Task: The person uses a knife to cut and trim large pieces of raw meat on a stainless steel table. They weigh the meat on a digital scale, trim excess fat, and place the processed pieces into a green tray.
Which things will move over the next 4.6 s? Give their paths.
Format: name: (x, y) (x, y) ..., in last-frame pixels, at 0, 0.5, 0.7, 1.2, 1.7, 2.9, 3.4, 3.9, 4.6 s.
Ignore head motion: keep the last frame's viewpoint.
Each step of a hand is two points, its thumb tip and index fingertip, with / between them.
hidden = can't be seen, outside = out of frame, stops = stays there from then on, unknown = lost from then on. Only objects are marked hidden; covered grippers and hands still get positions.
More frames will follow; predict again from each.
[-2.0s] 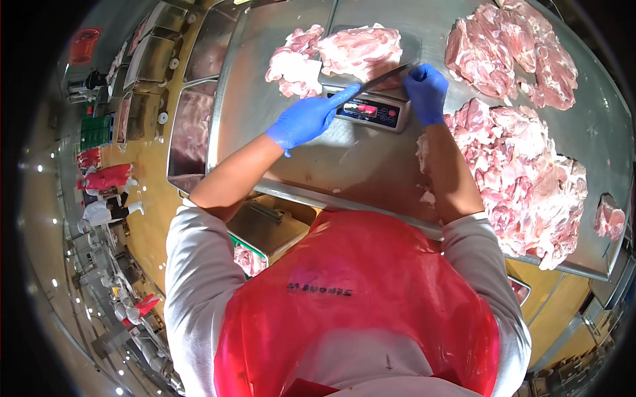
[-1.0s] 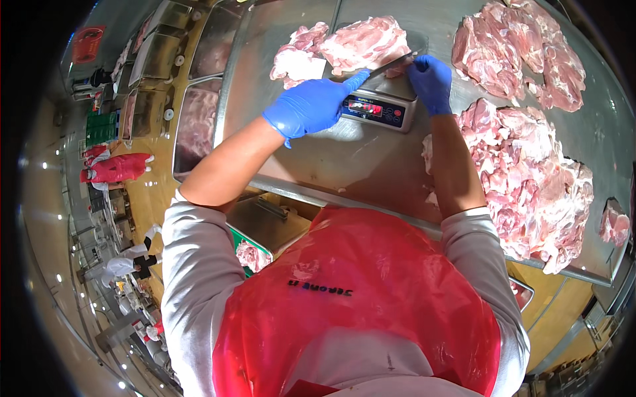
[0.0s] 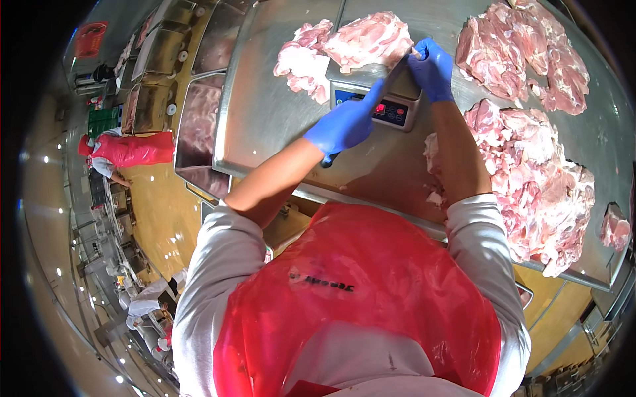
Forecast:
large knife with black handle: (383, 87) (385, 71) (408, 55) (369, 138) (262, 122) (271, 251) (277, 240) (206, 192) (226, 61)
oval slab of raw meat: (368, 42) (368, 42) (368, 42) (368, 42) (368, 42) (378, 36) (198, 299) (253, 253) (253, 253)
left hand: (365, 118)/(376, 80) (374, 94)/(386, 59) (396, 78)/(406, 46) (347, 161)/(361, 123) (282, 153)/(274, 141) (289, 266)/(284, 262) (289, 251)/(283, 246) (220, 197)/(215, 190) (257, 157)/(257, 162)
right hand: (411, 54)/(418, 49) (421, 59)/(422, 57) (420, 60)/(423, 58) (444, 52)/(449, 50) (522, 120)/(521, 111) (389, 21)/(391, 23) (233, 260)/(222, 251) (233, 205)/(230, 198) (237, 80)/(242, 71)

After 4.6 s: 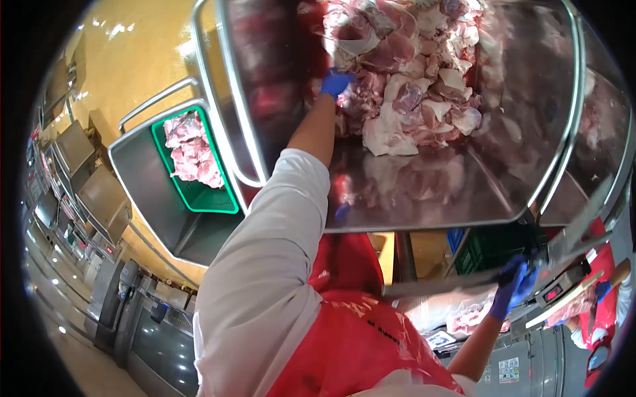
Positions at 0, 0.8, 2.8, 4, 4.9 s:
large knife with black handle: (561, 243) (561, 263) (425, 371) (445, 361) (447, 377)
raw meat slab with white fat edge: hidden (393, 59) (483, 357) (443, 360) (428, 368)
left hand: (355, 74)/(342, 67) (406, 92)/(399, 83) (471, 360)/(477, 362) (427, 358)/(432, 353) (434, 375)/(442, 370)
right hand: (521, 264)/(529, 254) (522, 267)/(528, 264) (404, 367)/(407, 363) (417, 362)/(425, 361) (419, 379)/(437, 376)

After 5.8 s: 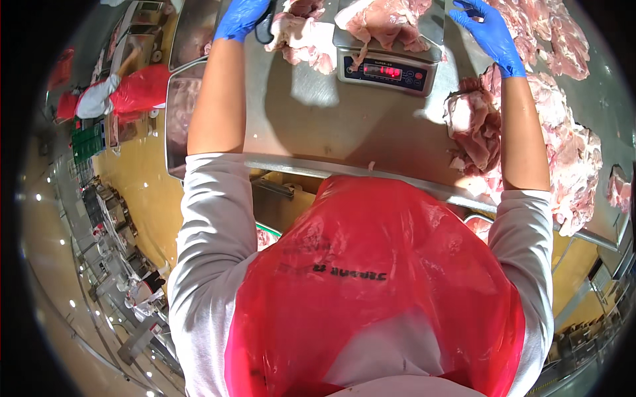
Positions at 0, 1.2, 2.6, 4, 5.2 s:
large knife with black handle: hidden outside (274, 39) (383, 38) (347, 19)
left hand: outside (348, 22)/(344, 13) (276, 55)/(277, 60) (351, 44)/(363, 44) (332, 36)/(340, 8)
right hand: (450, 15)/(450, 1) (414, 1)/outside (334, 72)/(329, 44) (374, 50)/(383, 46) (522, 121)/(532, 116)

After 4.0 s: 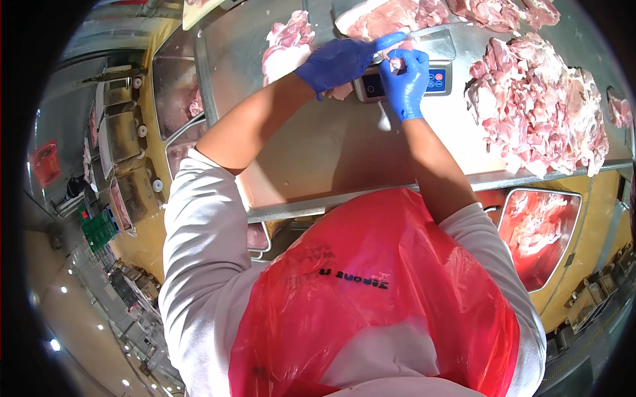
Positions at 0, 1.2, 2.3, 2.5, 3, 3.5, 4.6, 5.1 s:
large knife with black handle: (393, 48) (354, 36) (344, 62) (309, 79) (257, 93) (304, 111) (426, 31) (422, 18)
left hand: (365, 63)/(373, 59) (346, 59)/(342, 26) (319, 79)/(338, 65) (282, 97)/(298, 74) (263, 118)/(242, 87) (324, 136)/(283, 100) (429, 71)/(417, 29) (429, 54)/(412, 17)
right hand: (384, 62)/(391, 56) (531, 88)/(538, 79) (405, 54)/(405, 47) (506, 59)/(508, 51) (478, 20)/(476, 2) (423, 12)/outside (423, 13)/(422, 9) (429, 15)/(431, 4)

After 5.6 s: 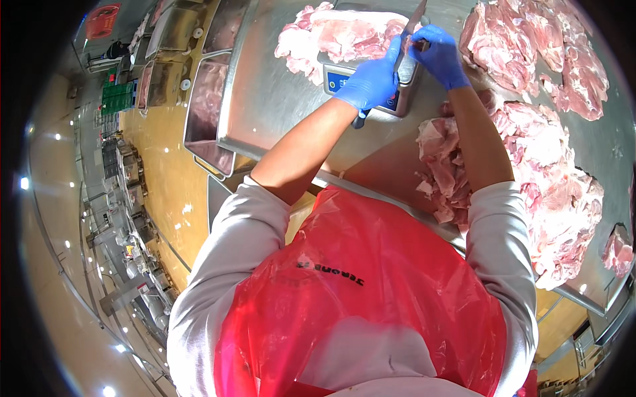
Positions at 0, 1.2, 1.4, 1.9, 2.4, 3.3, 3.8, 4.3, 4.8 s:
large knife with black handle: (402, 48) (259, 124) (263, 137) (284, 154) (282, 143) (249, 150) (199, 158) stops
raw meat slab with white fat edge: (358, 35) (358, 35) (363, 34) (370, 59) outside (475, 26) stops
left hand: (392, 75)/(393, 39) (276, 154)/(263, 133) (282, 169)/(274, 158) (295, 182)/(291, 175) (291, 172)/(288, 166) (260, 171)/(256, 165) (208, 159)/(207, 159) stops
right hand: (412, 44)/(415, 38) (430, 22)/outside (388, 35)/(367, 3) (388, 66)/(384, 63) outside (306, 109)/(300, 103) (213, 106)/(215, 104) (247, 120)/(244, 115) (248, 121)/(250, 114)

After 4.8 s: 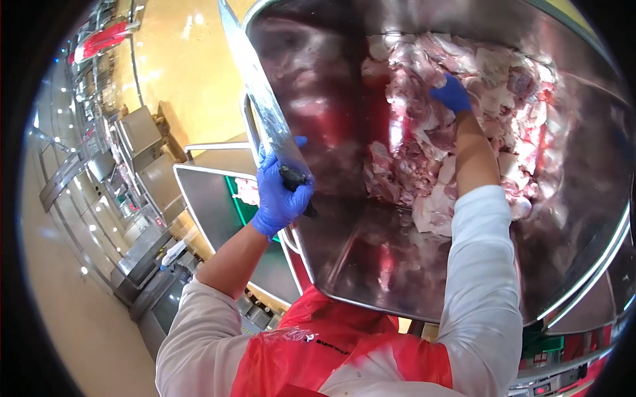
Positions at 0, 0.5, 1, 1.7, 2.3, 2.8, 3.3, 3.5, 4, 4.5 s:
large knife with black handle: (271, 119) (281, 117) (305, 84) (401, 391) outside outside outside outside outside outside
long strip of raw meat: (437, 84) (496, 175) outside outside outside outside outside outside outside outside
left hand: (306, 178)/(300, 171) (309, 164)/(301, 147) (320, 128)/(311, 117) (399, 383)/(419, 379) outside outside outside outside outside outside
right hand: (429, 90)/(442, 74) (495, 178)/(508, 162) (489, 390)/(522, 381) outside outside outside outside stops

